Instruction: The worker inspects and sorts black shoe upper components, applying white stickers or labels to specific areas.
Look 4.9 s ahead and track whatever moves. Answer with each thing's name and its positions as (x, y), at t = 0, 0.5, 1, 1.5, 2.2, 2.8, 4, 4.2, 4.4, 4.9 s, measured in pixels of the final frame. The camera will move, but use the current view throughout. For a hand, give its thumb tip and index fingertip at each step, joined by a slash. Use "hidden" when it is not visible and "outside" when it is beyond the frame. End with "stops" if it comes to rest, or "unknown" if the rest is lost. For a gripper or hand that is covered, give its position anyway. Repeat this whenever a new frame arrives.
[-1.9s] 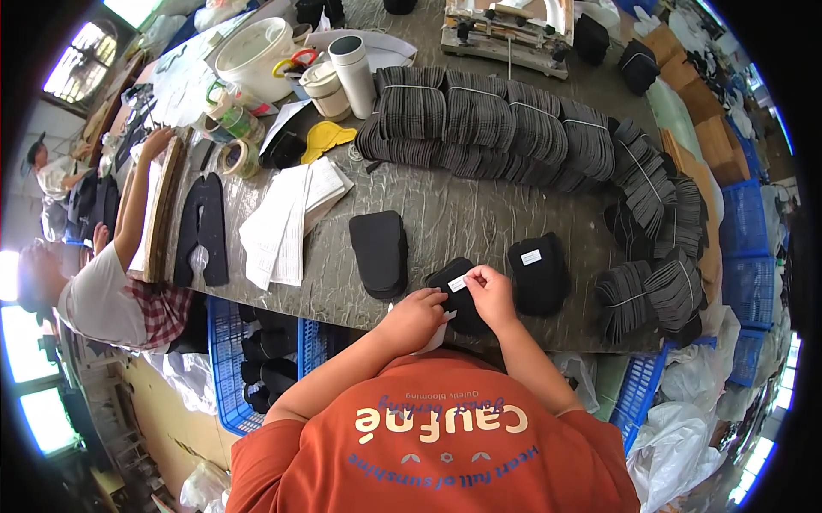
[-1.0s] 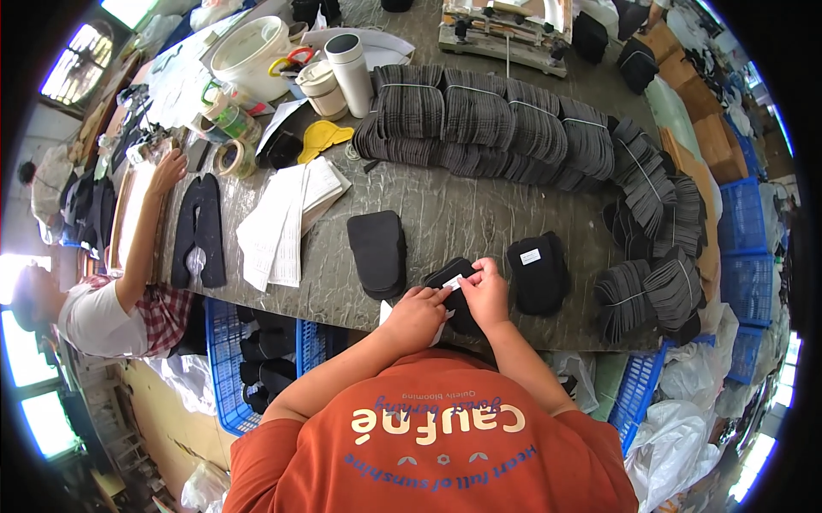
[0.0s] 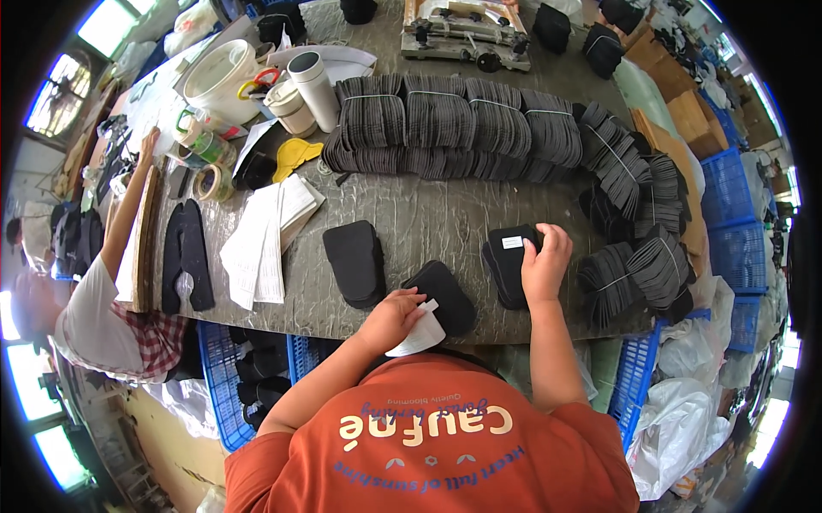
white label backing sheet: (419, 333) (410, 334) (418, 345) (419, 344) (420, 328) (424, 308) (401, 332) stops
black fabric shoe piece: (442, 295) (442, 295) (436, 296) (435, 296) (446, 293) (518, 263) stops
black fabric shoe piece: hidden hidden hidden hidden hidden (439, 272) (435, 296) stops
small white sticker: hidden (438, 285) (433, 287) (433, 285) (446, 276) (517, 246) stops
left hand: (419, 314)/(419, 309) (412, 303)/(398, 321) (426, 329)/(417, 322) (430, 328)/(421, 323) (422, 307)/(417, 308) (421, 285)/(413, 292) (422, 334)/(415, 326) stops
right hand: (534, 239)/(541, 231) (443, 284)/(448, 287) (438, 282)/(441, 281) (436, 283)/(441, 278) (457, 270)/(465, 269) (432, 313)/(436, 294) (438, 282)/(439, 280) (433, 284)/(434, 282) (432, 282)/(433, 281) (432, 284)/(439, 264)

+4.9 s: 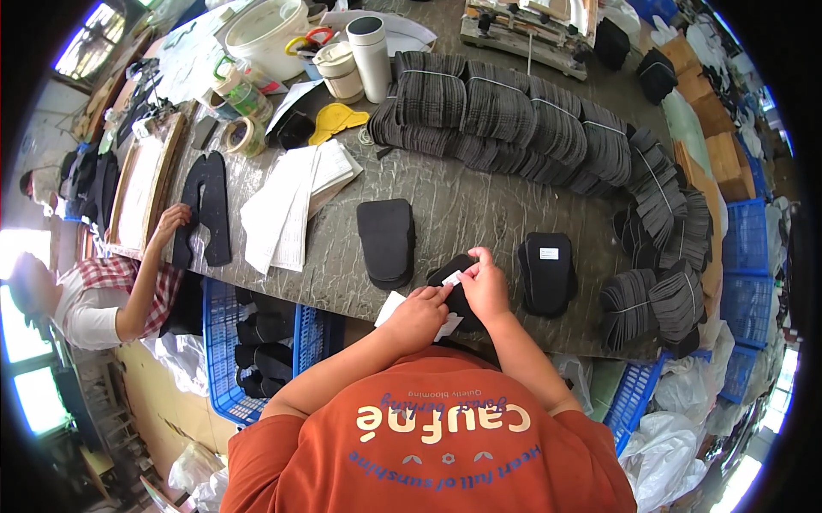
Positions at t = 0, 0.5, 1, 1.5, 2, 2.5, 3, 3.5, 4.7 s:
white label backing sheet: (414, 317) (441, 315) (444, 316) (429, 325) (434, 326) (437, 326) (437, 329) (441, 326) (432, 330)
black fabric shoe piece: (456, 289) (460, 285) (539, 271) (540, 271) (540, 271) (540, 271) (540, 271) hidden hidden
black fabric shoe piece: hidden hidden (463, 288) (463, 288) (456, 289) (454, 289) (459, 287) (535, 267) (569, 257)
small white sticker: (452, 278) (459, 272) (539, 251) (538, 252) (538, 252) (538, 252) (538, 252) hidden hidden
small white sticker: hidden hidden hidden (459, 280) (451, 281) (450, 279) (455, 274) (521, 256) (561, 243)
left hand: (444, 323)/(438, 315) (449, 311)/(442, 305) (441, 301)/(442, 291) (426, 308)/(419, 308) (436, 322)/(432, 316) (438, 322)/(436, 316) (438, 320)/(431, 316) (440, 314)/(439, 306) (431, 324)/(431, 319)
right hand: (457, 276)/(467, 257) (465, 267)/(472, 261) (556, 250)/(564, 244) (468, 279)/(470, 278) (457, 275)/(460, 275) (457, 274)/(464, 266) (468, 266)/(476, 264) (513, 286)/(527, 254) (459, 277)/(460, 279)

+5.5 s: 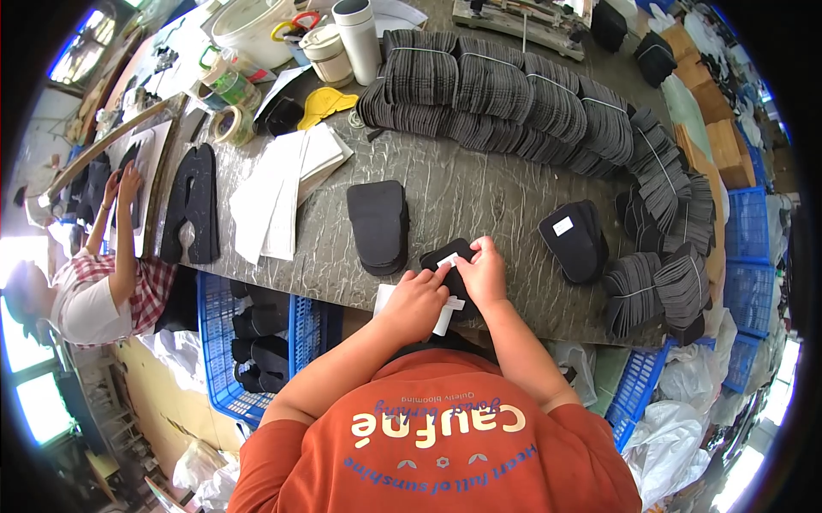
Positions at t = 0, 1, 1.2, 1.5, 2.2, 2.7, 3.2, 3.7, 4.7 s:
black fabric shoe piece: (452, 274) (574, 240) (574, 240) (574, 240) (574, 240) (574, 240) (574, 240) (567, 236) (543, 243)
small white sticker: (448, 260) (564, 226) (564, 226) (564, 226) (564, 226) (564, 226) (564, 226) (558, 221) (531, 229)
small white sticker: hidden (456, 282) (453, 279) (453, 267) (447, 263) stops
left hand: (437, 306)/(434, 301) (445, 289)/(438, 293) (433, 282)/(423, 299) (434, 309)/(421, 307) (437, 309)/(430, 302) (445, 303)/(438, 295) (435, 304)/(427, 301) (437, 299)/(427, 299) (432, 298)/(426, 298)
right hand: (457, 260)/(469, 251) (458, 281)/(463, 277) (460, 276)/(465, 277) (465, 262)/(468, 262) (455, 261)/(459, 262) (462, 256)/(475, 243) (514, 263)/(516, 243) (576, 243)/(589, 215) (460, 273)/(467, 267)

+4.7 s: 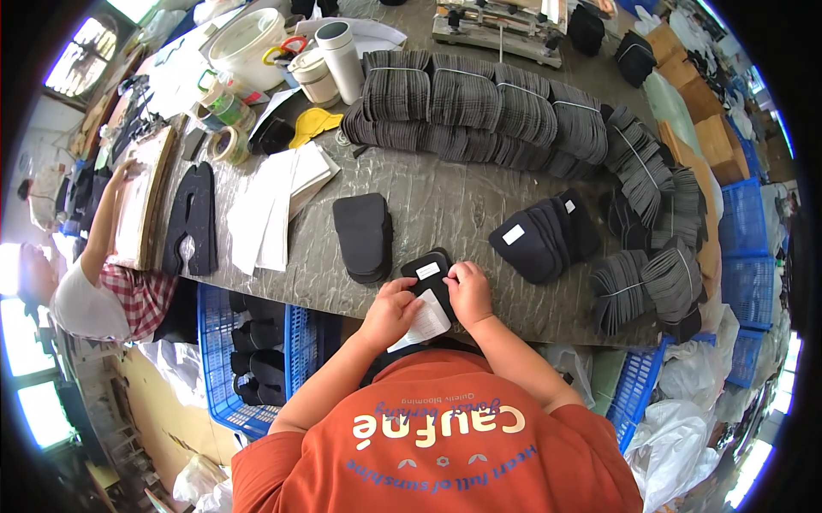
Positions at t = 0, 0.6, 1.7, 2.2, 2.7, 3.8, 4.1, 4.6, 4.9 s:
white label backing sheet: (424, 322) (429, 317) (403, 324) (383, 327) (383, 326) (401, 327) (424, 319) (406, 309) (427, 324)
black fabric shoe piece: (432, 282) (522, 252) (508, 249) stops
black fabric shoe piece: hidden (437, 279) (437, 279) (434, 284) (435, 284) (549, 253) (526, 252) (554, 238) (554, 238)
black fabric shoe piece: hidden hidden hidden hidden hidden (528, 308) (511, 309) (476, 300) (455, 288)
small white sticker: (428, 271) (517, 240) (505, 240) stops
small white sticker: hidden hidden (440, 285) (435, 277) (435, 274) (547, 234) (527, 234) (551, 225) (551, 225)
left hand: (418, 305)/(412, 306) (426, 296)/(420, 300) (406, 299)/(393, 305) (424, 321)/(418, 314) (425, 320)/(421, 315) (397, 304)/(401, 299) (475, 340)/(474, 336) (453, 319)/(455, 314) (429, 299)/(421, 303)
right hand: (445, 281)/(451, 275) (522, 254)/(535, 239) (447, 288)/(453, 288) (443, 272)/(447, 273) (441, 272)/(447, 270) (557, 231)/(566, 231) (541, 232)/(548, 234) (481, 303)/(483, 279) (460, 294)/(465, 289)

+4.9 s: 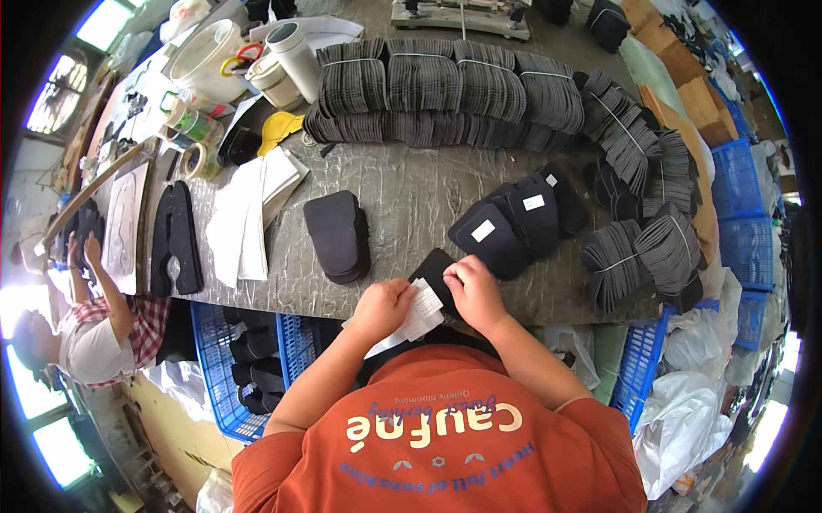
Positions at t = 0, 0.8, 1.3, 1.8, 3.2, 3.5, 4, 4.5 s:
white label backing sheet: (414, 317) (377, 333) (380, 333) (384, 328) (416, 303) (419, 312) (345, 253) (331, 198)
stack of black fabric pieces: (338, 236) (338, 236) (338, 236) (338, 236) (412, 255) (432, 253) (416, 255) (422, 238)
black fabric shoe piece: (439, 277) (443, 286) (441, 286) (441, 281) (501, 232) stops
small white sticker: hidden (433, 275) (430, 275) (431, 270) (497, 218) stops
left hand: (413, 292)/(405, 296) (425, 320)/(423, 312) (427, 320)/(425, 312) (432, 314)/(431, 304) (395, 298)/(395, 298) (402, 303)/(395, 305) (315, 240)/(309, 243) (406, 260)/(405, 259)
right hand: (445, 283)/(450, 277) (443, 270)/(445, 269) (442, 269)/(445, 269) (442, 267)/(450, 254) (437, 274)/(433, 268) (476, 243)/(477, 240) (428, 297)/(435, 265) (430, 278)/(439, 244)

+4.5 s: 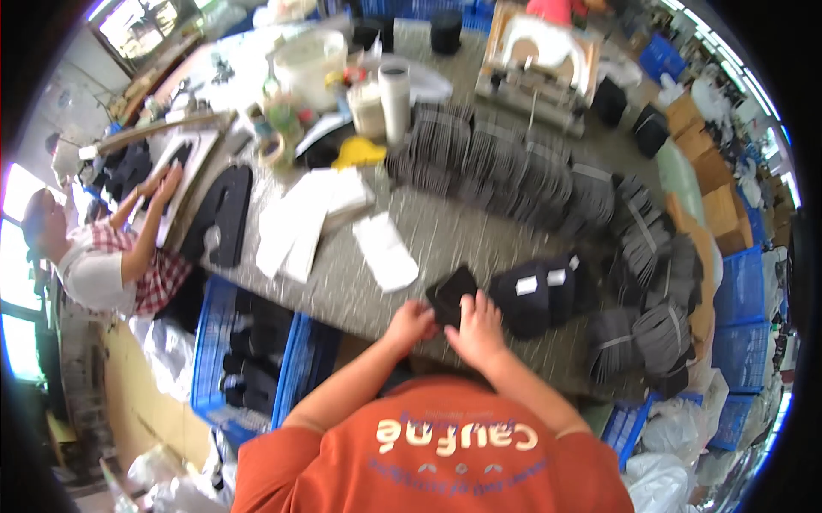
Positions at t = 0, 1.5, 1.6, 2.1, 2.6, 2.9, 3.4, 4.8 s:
stack of black fabric pieces: (452, 294) (378, 271) (384, 268) (384, 270) (385, 265) (387, 265) (387, 265) (353, 265)
left hand: (431, 311)/(429, 310) (366, 277)/(355, 254) (369, 277)/(357, 254) (372, 278)/(358, 256) (374, 284)/(351, 254) (372, 284)/(354, 253) (361, 284)/(348, 260) (342, 287)/(316, 251)
right hand: (449, 330)/(465, 303) (374, 290)/(386, 258) (379, 286)/(392, 253) (392, 279)/(388, 251) (375, 281)/(387, 246) (380, 282)/(393, 247) (387, 284)/(392, 248) (335, 273)/(354, 249)

